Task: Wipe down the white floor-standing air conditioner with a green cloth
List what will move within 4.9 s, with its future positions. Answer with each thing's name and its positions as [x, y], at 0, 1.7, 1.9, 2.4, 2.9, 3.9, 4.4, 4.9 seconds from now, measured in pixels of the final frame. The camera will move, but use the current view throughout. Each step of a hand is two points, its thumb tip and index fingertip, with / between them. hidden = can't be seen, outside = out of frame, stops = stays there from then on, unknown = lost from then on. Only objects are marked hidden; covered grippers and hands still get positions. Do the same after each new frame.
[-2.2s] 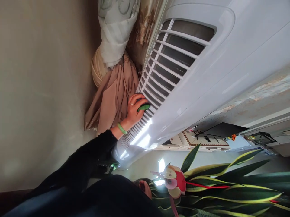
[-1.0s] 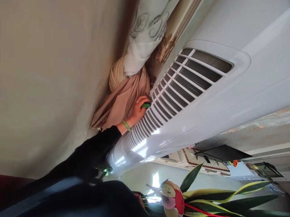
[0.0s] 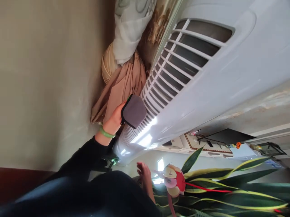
green cleaning cloth: [134, 111] [152, 147] [146, 148] [158, 153] [156, 94] [144, 83] [154, 102] [144, 87]
left hand: [129, 99]/[133, 101] [151, 142]/[150, 145] [145, 126]/[142, 131] [153, 154]/[155, 150] [164, 100]/[158, 97] [143, 92]/[146, 82] [148, 112]/[155, 104] [142, 92]/[146, 87]

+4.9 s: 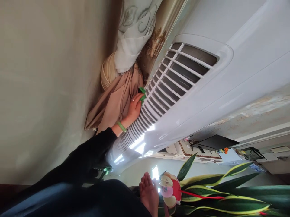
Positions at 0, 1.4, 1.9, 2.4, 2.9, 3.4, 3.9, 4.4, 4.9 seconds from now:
green cleaning cloth: [143, 95] [144, 102] [156, 117] [141, 91] [141, 103] [149, 115] [151, 122] [144, 113] [151, 126]
left hand: [140, 99]/[144, 94] [140, 110]/[146, 104] [148, 121]/[156, 120] [139, 96]/[143, 91] [136, 108]/[142, 103] [146, 124]/[152, 118] [143, 125]/[151, 124] [139, 120]/[146, 116] [143, 130]/[153, 129]
right hand: [152, 175]/[148, 173] [149, 175]/[143, 176] [148, 176]/[145, 176] [151, 181]/[146, 179] [148, 176]/[143, 175] [148, 177]/[144, 176] [147, 176]/[143, 176] [146, 179]/[143, 179] [144, 177]/[141, 178]

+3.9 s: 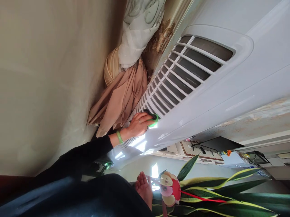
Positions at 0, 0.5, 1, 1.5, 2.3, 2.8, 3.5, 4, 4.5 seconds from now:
green cleaning cloth: [154, 120] [146, 111] [154, 124] [154, 119] [139, 130] [146, 150] [177, 115] [151, 138] [165, 122]
left hand: [145, 122]/[153, 122] [141, 118]/[149, 114] [145, 128]/[155, 127] [151, 121]/[155, 117] [142, 119]/[140, 117] [156, 144]/[154, 141] [179, 125]/[180, 111] [145, 140]/[152, 138] [161, 125]/[168, 119]
right hand: [147, 174]/[143, 173] [146, 176]/[142, 176] [144, 175]/[141, 175] [145, 179]/[142, 179] [143, 176]/[140, 177] [140, 161]/[160, 144] [155, 157]/[148, 155] [151, 168]/[144, 166] [145, 170]/[139, 169]

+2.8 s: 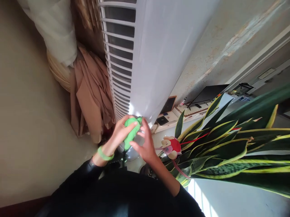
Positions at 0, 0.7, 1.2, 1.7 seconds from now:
green cleaning cloth: [131, 131] [134, 88] [137, 120] [135, 100]
left hand: [137, 122]/[135, 121] [141, 95]/[133, 82] [133, 124]/[138, 120] [134, 104]/[136, 96]
right hand: [130, 143]/[141, 120] [143, 133]/[140, 135] [148, 142]/[143, 145] [144, 147]/[141, 148]

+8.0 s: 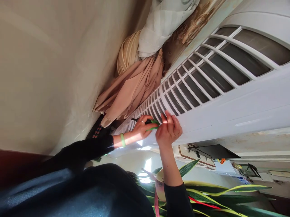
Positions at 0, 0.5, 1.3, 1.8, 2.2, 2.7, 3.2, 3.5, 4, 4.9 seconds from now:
green cleaning cloth: [154, 124] [146, 108] [152, 122] [142, 105] [147, 98] [146, 104] [146, 103] [142, 111] [137, 108] [146, 106]
left hand: [151, 126]/[157, 126] [143, 109]/[150, 106] [150, 126]/[156, 123] [140, 106]/[145, 102] [144, 99]/[151, 96] [143, 105]/[150, 103] [144, 105]/[150, 102] [142, 108]/[144, 105] [139, 100]/[133, 102] [148, 105]/[146, 103]

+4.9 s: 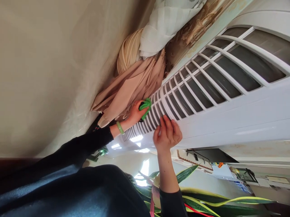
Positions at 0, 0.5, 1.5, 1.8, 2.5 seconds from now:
green cleaning cloth: [145, 108] [148, 97] [152, 126] [147, 108] [142, 114]
left hand: [148, 107]/[146, 104] [150, 98]/[149, 96] [151, 129]/[154, 123] [147, 108]/[148, 105] [144, 111]/[143, 108]
right hand: [160, 126]/[162, 117] [161, 126]/[161, 118] [162, 127]/[159, 120] [162, 129]/[160, 121] [162, 129]/[160, 123]

